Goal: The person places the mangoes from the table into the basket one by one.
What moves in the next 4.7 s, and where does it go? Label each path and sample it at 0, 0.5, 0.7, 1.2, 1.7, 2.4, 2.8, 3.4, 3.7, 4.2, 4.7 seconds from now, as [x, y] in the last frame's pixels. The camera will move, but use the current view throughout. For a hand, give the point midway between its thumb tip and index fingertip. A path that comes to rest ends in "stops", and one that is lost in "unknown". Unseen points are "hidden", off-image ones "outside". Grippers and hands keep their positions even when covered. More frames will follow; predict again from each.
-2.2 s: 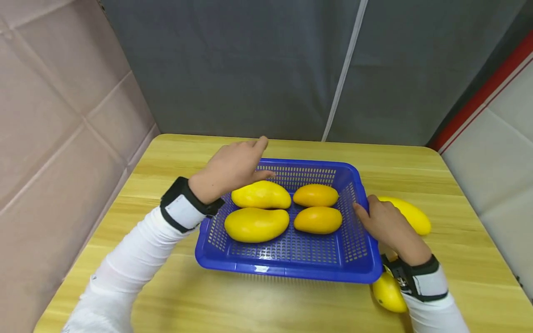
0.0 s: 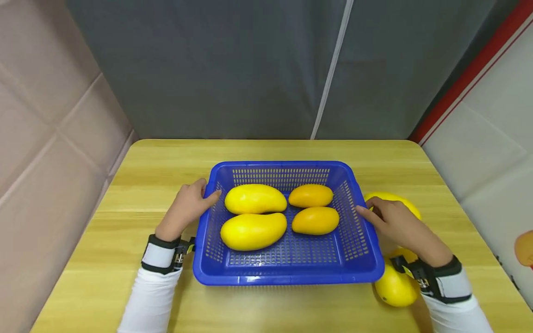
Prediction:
large yellow mango: [396, 282] [396, 282] [396, 282] [396, 273] [406, 282] [409, 284] [426, 272] [400, 244] [365, 240] [325, 237] [302, 234]
right hand: [364, 213] [392, 237] [398, 256] [406, 273] [400, 275] [397, 276] [417, 270] [399, 243] [368, 241] [328, 238] [308, 236]

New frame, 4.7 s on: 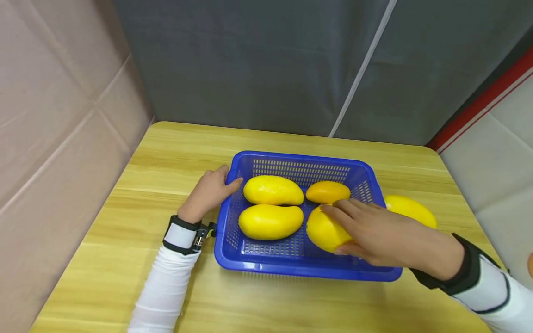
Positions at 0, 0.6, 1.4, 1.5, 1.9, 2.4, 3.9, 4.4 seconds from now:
large yellow mango: [336, 231] [286, 243] [255, 243] [255, 242] [256, 243] [254, 243] [262, 245] [260, 245]
right hand: [328, 233] [280, 244] [243, 240] [245, 240] [245, 243] [244, 244] [257, 246] [253, 248]

